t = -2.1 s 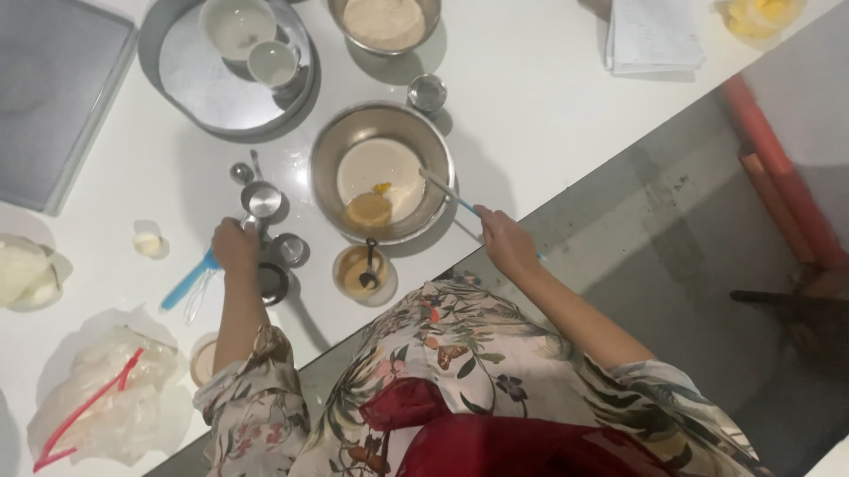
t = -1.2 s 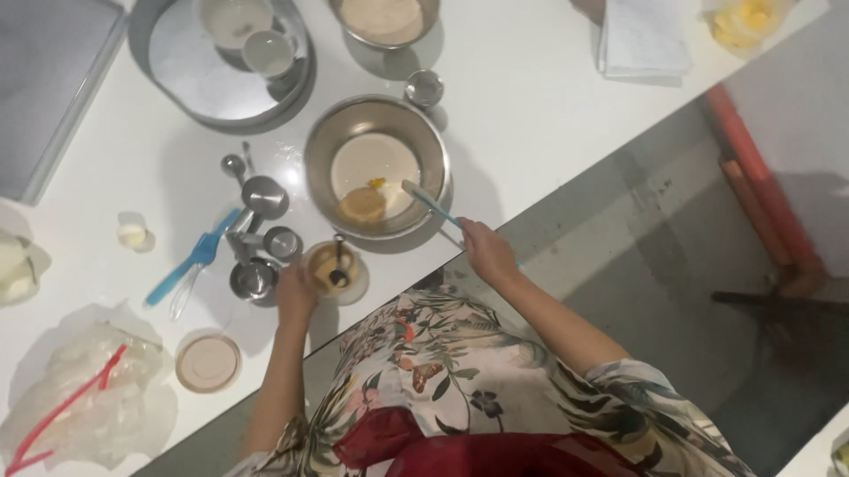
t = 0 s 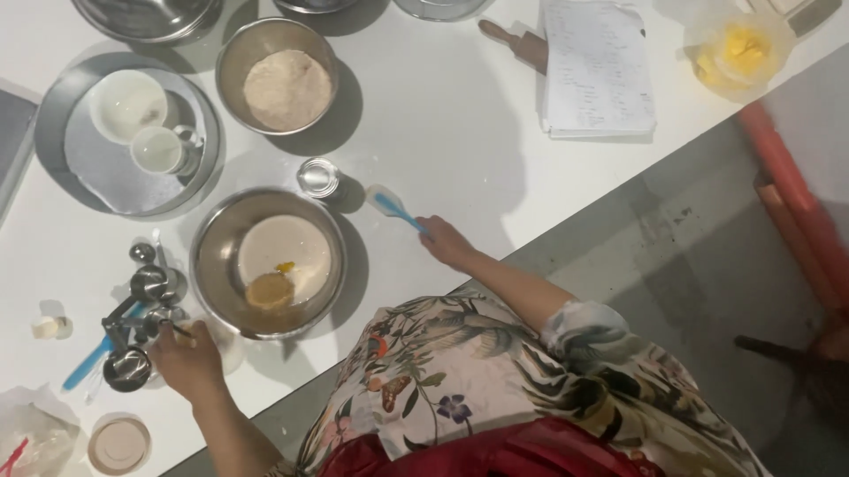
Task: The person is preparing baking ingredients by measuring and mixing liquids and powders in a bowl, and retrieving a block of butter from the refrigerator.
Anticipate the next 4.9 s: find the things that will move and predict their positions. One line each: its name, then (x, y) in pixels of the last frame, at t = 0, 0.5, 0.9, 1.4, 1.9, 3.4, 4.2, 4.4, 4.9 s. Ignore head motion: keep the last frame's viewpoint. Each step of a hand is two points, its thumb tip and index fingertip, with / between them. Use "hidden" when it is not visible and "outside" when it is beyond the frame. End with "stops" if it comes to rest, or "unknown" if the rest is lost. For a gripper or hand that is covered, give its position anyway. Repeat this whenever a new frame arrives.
peanut butter jar with spoon: (206, 342) (205, 335) (206, 328) (184, 345) stops
left hand: (195, 325)/(167, 325) (215, 318)/(185, 313) (228, 304)/(197, 297) (254, 319)/(225, 314) (277, 327)/(236, 338) (254, 345)/(246, 343) (255, 350)/(239, 347) (259, 345)/(241, 343) (254, 335)/(240, 326)
right hand: (423, 230)/(421, 219) (612, 141)/(639, 118) (603, 134)/(601, 123) (479, 202)/(468, 196) (481, 214)/(472, 209) (473, 223)/(465, 219) (468, 223)/(458, 217) (458, 227)/(449, 221) (421, 237)/(411, 218)

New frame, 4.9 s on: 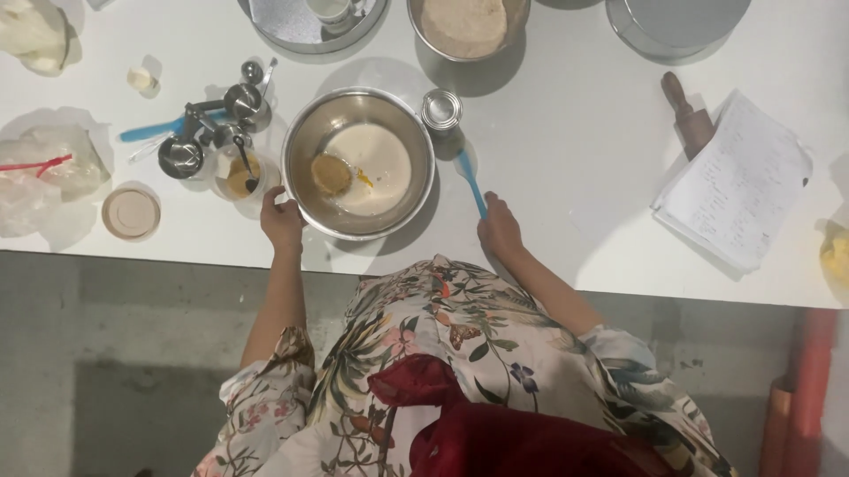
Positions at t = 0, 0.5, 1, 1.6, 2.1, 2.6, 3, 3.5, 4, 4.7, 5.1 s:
blue-handled spatula with pale head: (475, 189) (437, 192) (340, 176) (369, 182) (332, 179) (319, 180) (375, 189) (422, 191) (483, 219) (464, 204) (464, 204)
left hand: (292, 203)/(285, 189) (293, 195)/(291, 181) (279, 205)/(288, 199) (268, 203)/(273, 205) (292, 195)/(294, 179) (292, 202)/(291, 176) (294, 202)/(292, 174) (294, 202)/(294, 180) (298, 213)/(294, 197) (263, 327)/(252, 313) (169, 428)/(164, 418)
right hand: (480, 221)/(483, 199) (457, 224)/(459, 209) (355, 200)/(350, 180) (390, 210)/(376, 188) (345, 202)/(349, 195) (335, 208)/(342, 198) (389, 205)/(386, 197) (437, 224)/(437, 202) (487, 249)/(494, 230) (466, 220)/(470, 197) (246, 254)/(227, 234)

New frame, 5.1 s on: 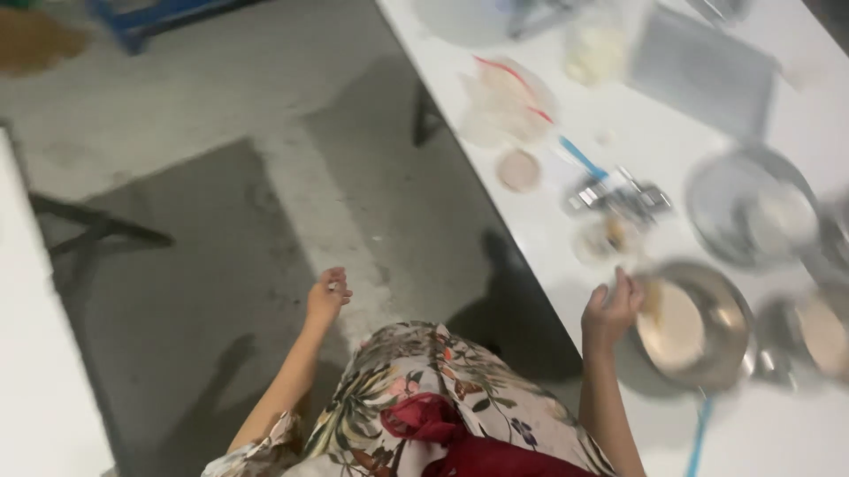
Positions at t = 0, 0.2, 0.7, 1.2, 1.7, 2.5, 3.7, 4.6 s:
left hand: (342, 281)/(343, 270) (299, 286)/(298, 283) (209, 245)/(203, 247) (134, 195)/(136, 203) outside outside outside outside
right hand: (604, 287)/(621, 268) (511, 219)/(514, 200) (355, 63)/(352, 50) (106, 17)/(93, 10) outside outside unknown

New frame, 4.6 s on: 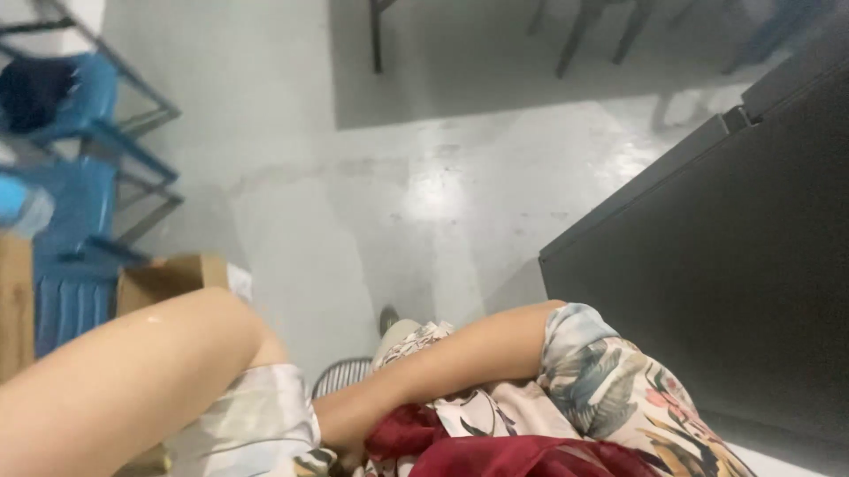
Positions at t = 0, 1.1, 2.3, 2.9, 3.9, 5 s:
large gray refrigerator door: (617, 212) (717, 106) (827, 35) outside outside outside
left hand: (302, 235)/(272, 219) outside outside outside outside outside
right hand: (339, 466)/(293, 465) outside outside outside outside outside

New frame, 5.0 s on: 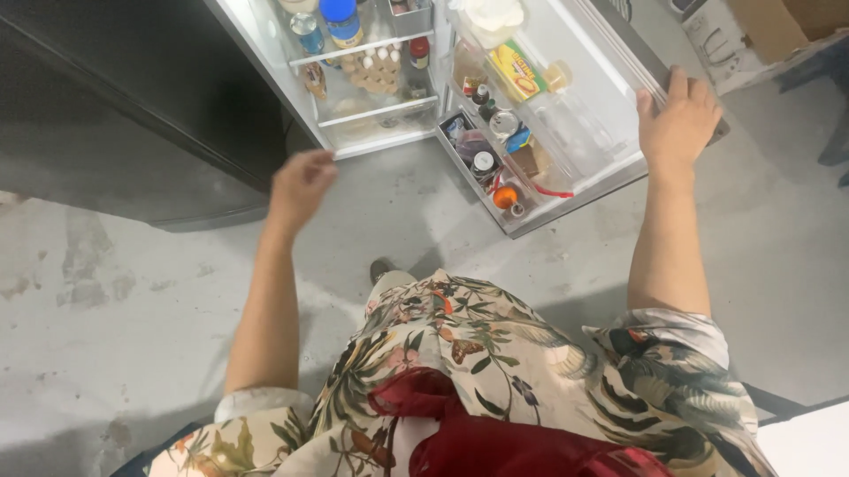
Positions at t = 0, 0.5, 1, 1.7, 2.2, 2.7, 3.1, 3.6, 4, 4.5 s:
large gray refrigerator door: (564, 113) (558, 102) (560, 101) (562, 120) (559, 98) (572, 152) (579, 160) (457, 95) stops
left hand: (334, 173)/(332, 157) outside outside outside (238, 30)/(157, 6) (485, 167)/(417, 113) (461, 172)/(423, 125) outside outside outside
right hand: (643, 101)/(676, 75) (649, 100)/(680, 74) (653, 96)/(696, 62) (651, 104)/(697, 73) (650, 96)/(693, 62) (642, 92)/(679, 71) (650, 85)/(685, 69) (634, 137)/(627, 123) (522, 209)/(542, 192) (448, 197)/(474, 167)

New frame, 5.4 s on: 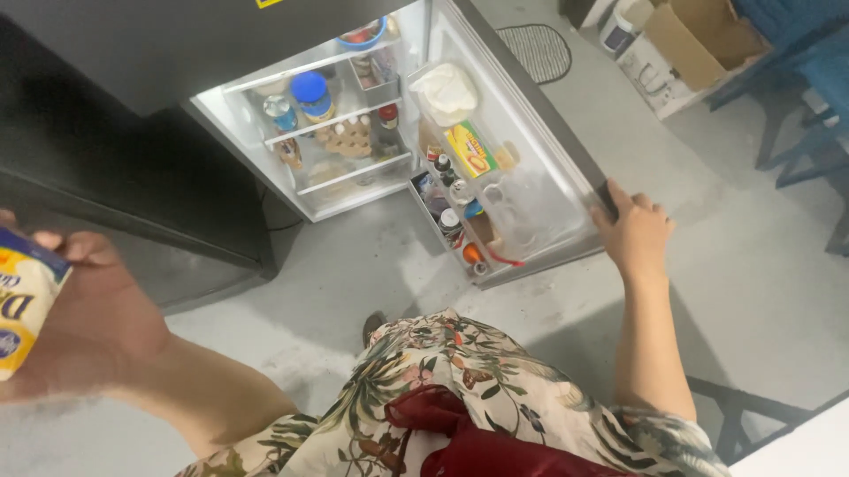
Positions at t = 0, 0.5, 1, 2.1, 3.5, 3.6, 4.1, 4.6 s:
large gray refrigerator door: (511, 166) (422, 152) (343, 105) outside hidden hidden hidden hidden
wrapped block of Dari Creme butter: (24, 302) outside (183, 68) outside outside outside outside outside
left hand: (35, 301)/(69, 202) outside/(2, 191) (145, 134)/(165, 87) outside outside outside outside outside
right hand: (592, 213)/(612, 183) (425, 252)/(449, 248) (382, 219)/(378, 200) outside outside outside outside outside

